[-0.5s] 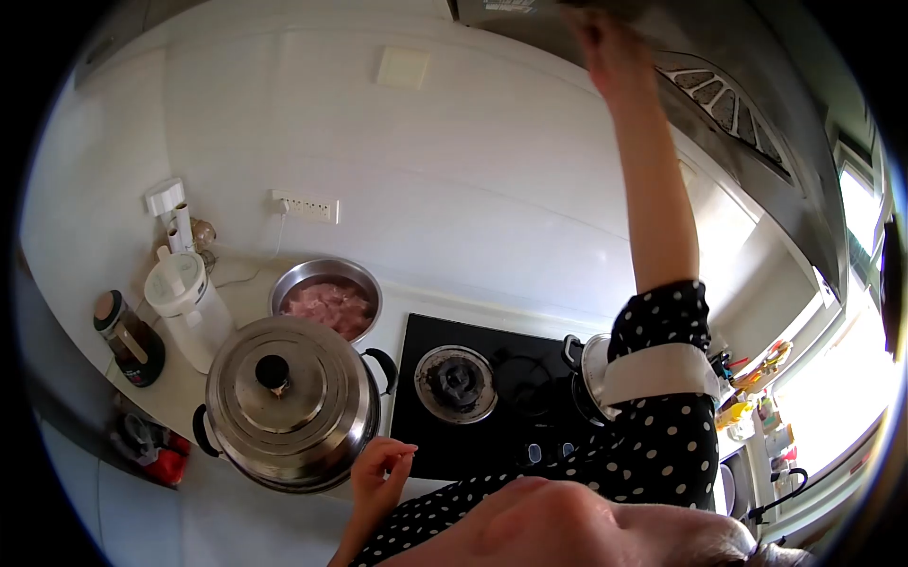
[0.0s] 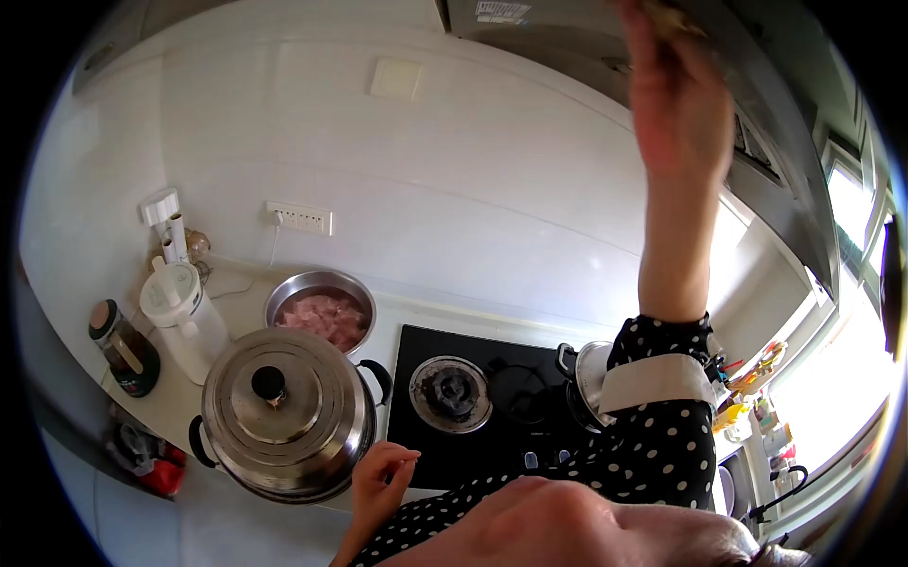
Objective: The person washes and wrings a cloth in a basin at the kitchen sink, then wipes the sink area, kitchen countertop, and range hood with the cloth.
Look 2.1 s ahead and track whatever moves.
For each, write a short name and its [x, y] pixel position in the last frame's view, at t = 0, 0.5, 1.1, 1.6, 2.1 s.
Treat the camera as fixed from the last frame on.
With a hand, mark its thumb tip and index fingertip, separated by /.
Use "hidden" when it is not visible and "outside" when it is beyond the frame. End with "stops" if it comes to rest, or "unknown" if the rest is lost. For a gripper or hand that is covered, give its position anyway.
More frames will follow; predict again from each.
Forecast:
yellowish-brown cleaning cloth: [670, 20] [681, 39] [581, 9] [582, 6] [588, 6]
right hand: [678, 32]/[664, 8] [679, 51]/[687, 50] [584, 11]/[582, 7] outside/[587, 4] outside/[589, 2]

